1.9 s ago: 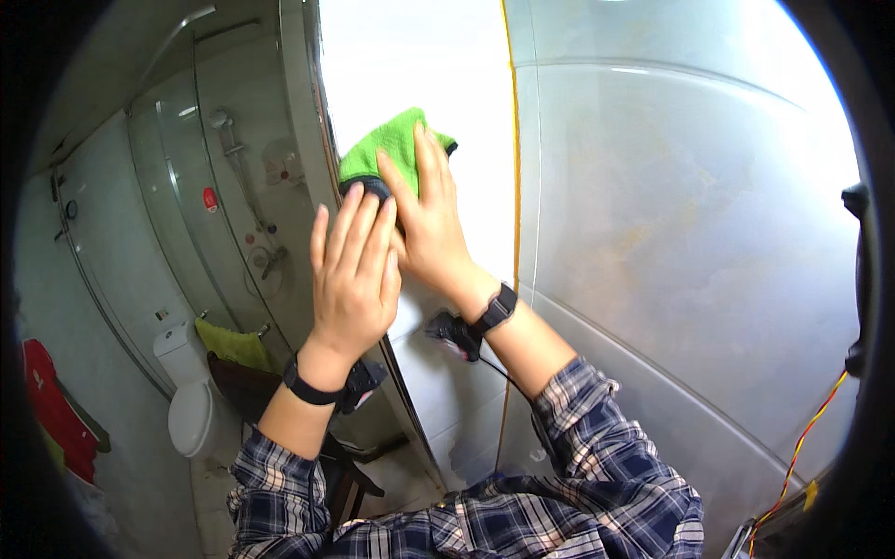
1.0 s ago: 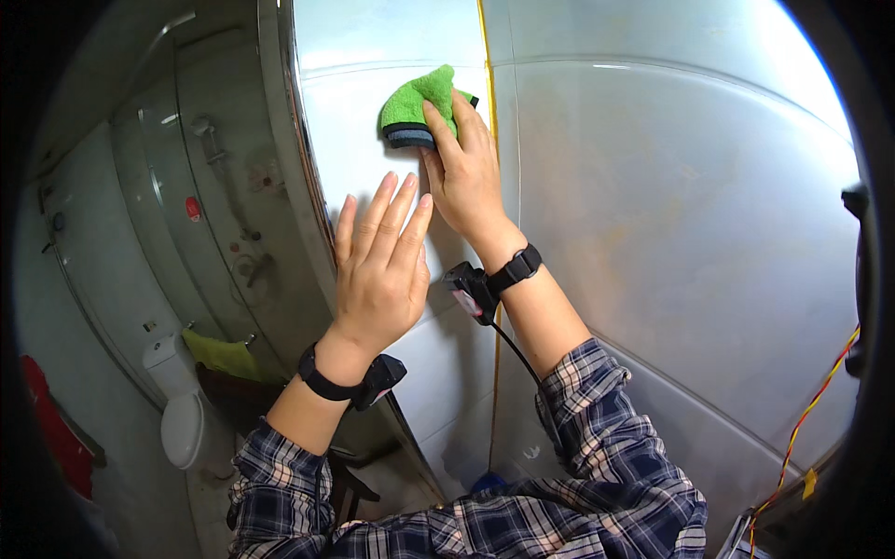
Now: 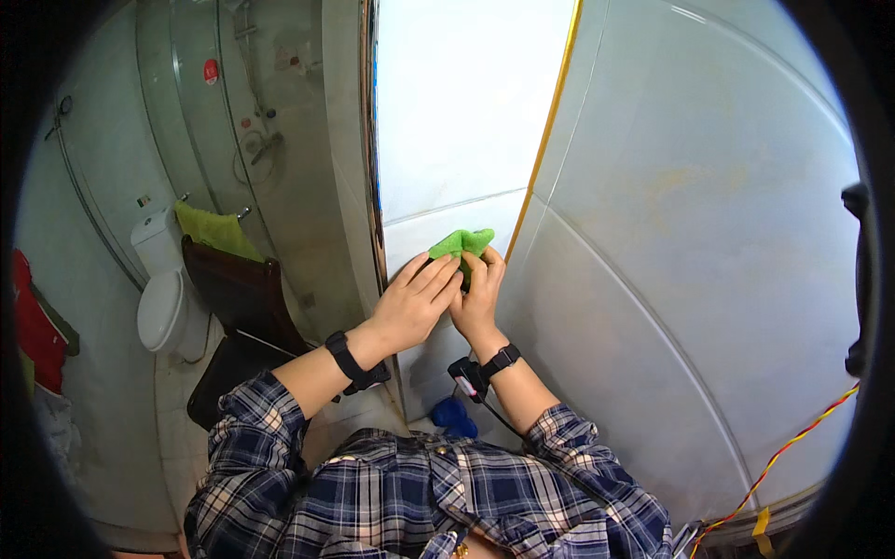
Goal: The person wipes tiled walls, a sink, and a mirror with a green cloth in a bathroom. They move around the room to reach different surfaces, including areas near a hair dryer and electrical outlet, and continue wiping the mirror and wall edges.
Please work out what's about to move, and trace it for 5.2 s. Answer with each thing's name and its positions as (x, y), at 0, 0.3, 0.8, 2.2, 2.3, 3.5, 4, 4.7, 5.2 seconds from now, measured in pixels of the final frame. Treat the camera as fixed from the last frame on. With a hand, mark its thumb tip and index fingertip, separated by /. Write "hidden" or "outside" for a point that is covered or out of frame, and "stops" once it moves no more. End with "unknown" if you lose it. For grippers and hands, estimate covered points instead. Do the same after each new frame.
green cloth with black trim: (461, 247) (429, 202) (409, 260) (469, 300) (455, 327) (468, 329) (441, 339) (436, 105) (428, 62)
left hand: (442, 294)/(465, 266) (415, 277)/(431, 244) (398, 318)/(409, 291) (443, 359)/(465, 326) (427, 377)/(450, 347) (454, 371)/(464, 348) (420, 369)/(438, 352) (403, 161)/(421, 109) (418, 138)/(416, 77)
right hand: (454, 264)/(466, 244) (421, 249)/(434, 223) (401, 297)/(409, 275) (460, 323)/(468, 307) (446, 344)/(453, 329) (458, 350)/(466, 332) (421, 360)/(435, 344) (426, 140)/(429, 108) (427, 101)/(421, 72)

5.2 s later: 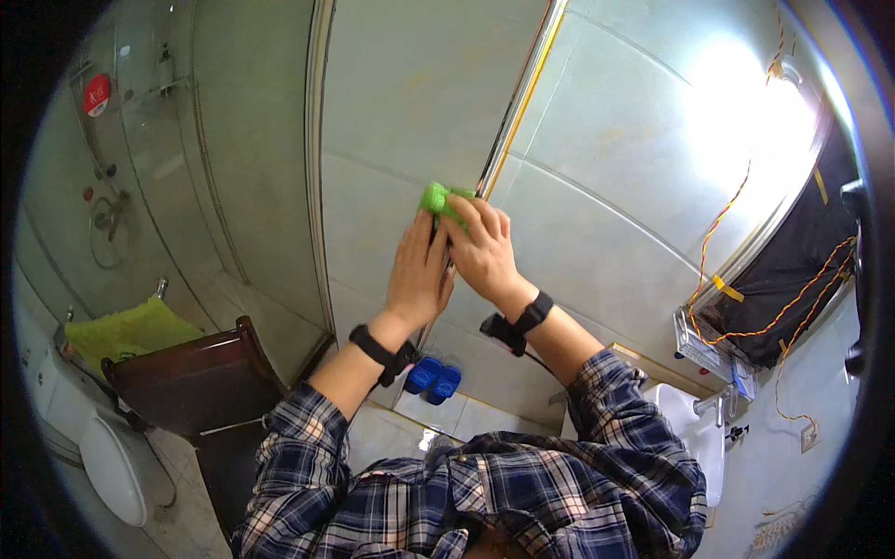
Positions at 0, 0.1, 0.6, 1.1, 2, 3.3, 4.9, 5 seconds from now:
green cloth with black trim: (445, 203) (447, 173) (463, 140) (468, 86) (378, 148) (486, 62) (350, 173) (351, 175)
left hand: (447, 270)/(442, 222) (445, 246)/(438, 198) (435, 238)/(425, 186) (429, 225)/(418, 170) (386, 215)/(373, 164) (465, 127)/(467, 79) (361, 240)/(346, 193) (361, 246)/(346, 199)
right hand: (453, 243)/(446, 218) (455, 225)/(449, 193) (479, 180)/(471, 151) (481, 139)/(475, 98) (404, 194)/(382, 164) (482, 112)/(490, 61) (375, 202)/(356, 174) (374, 206)/(356, 179)

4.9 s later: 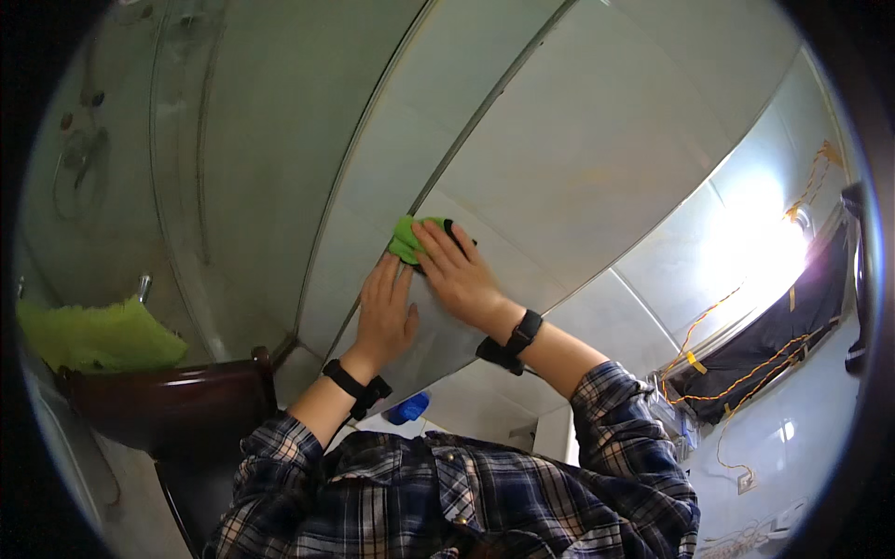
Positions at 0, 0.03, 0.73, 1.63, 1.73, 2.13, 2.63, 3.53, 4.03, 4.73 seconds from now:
green cloth with black trim: (414, 238) (414, 238) (421, 228) (387, 305) (403, 321) (444, 261) (500, 230) (434, 329) (416, 344) (415, 326)
left hand: (414, 299)/(411, 257) (413, 305)/(410, 263) (415, 302)/(413, 257) (406, 355)/(396, 317) (413, 368)/(409, 335) (448, 317)/(443, 278) (494, 292)/(497, 249) (448, 378)/(439, 342) (442, 386)/(420, 354) (433, 372)/(413, 339)
right hand: (433, 268)/(420, 240) (432, 272)/(419, 244) (437, 267)/(430, 239) (404, 334)/(394, 316) (420, 348)/(412, 332) (459, 310)/(457, 283) (501, 288)/(505, 258) (452, 362)/(442, 344) (433, 378)/(423, 357) (424, 362)/(416, 341)

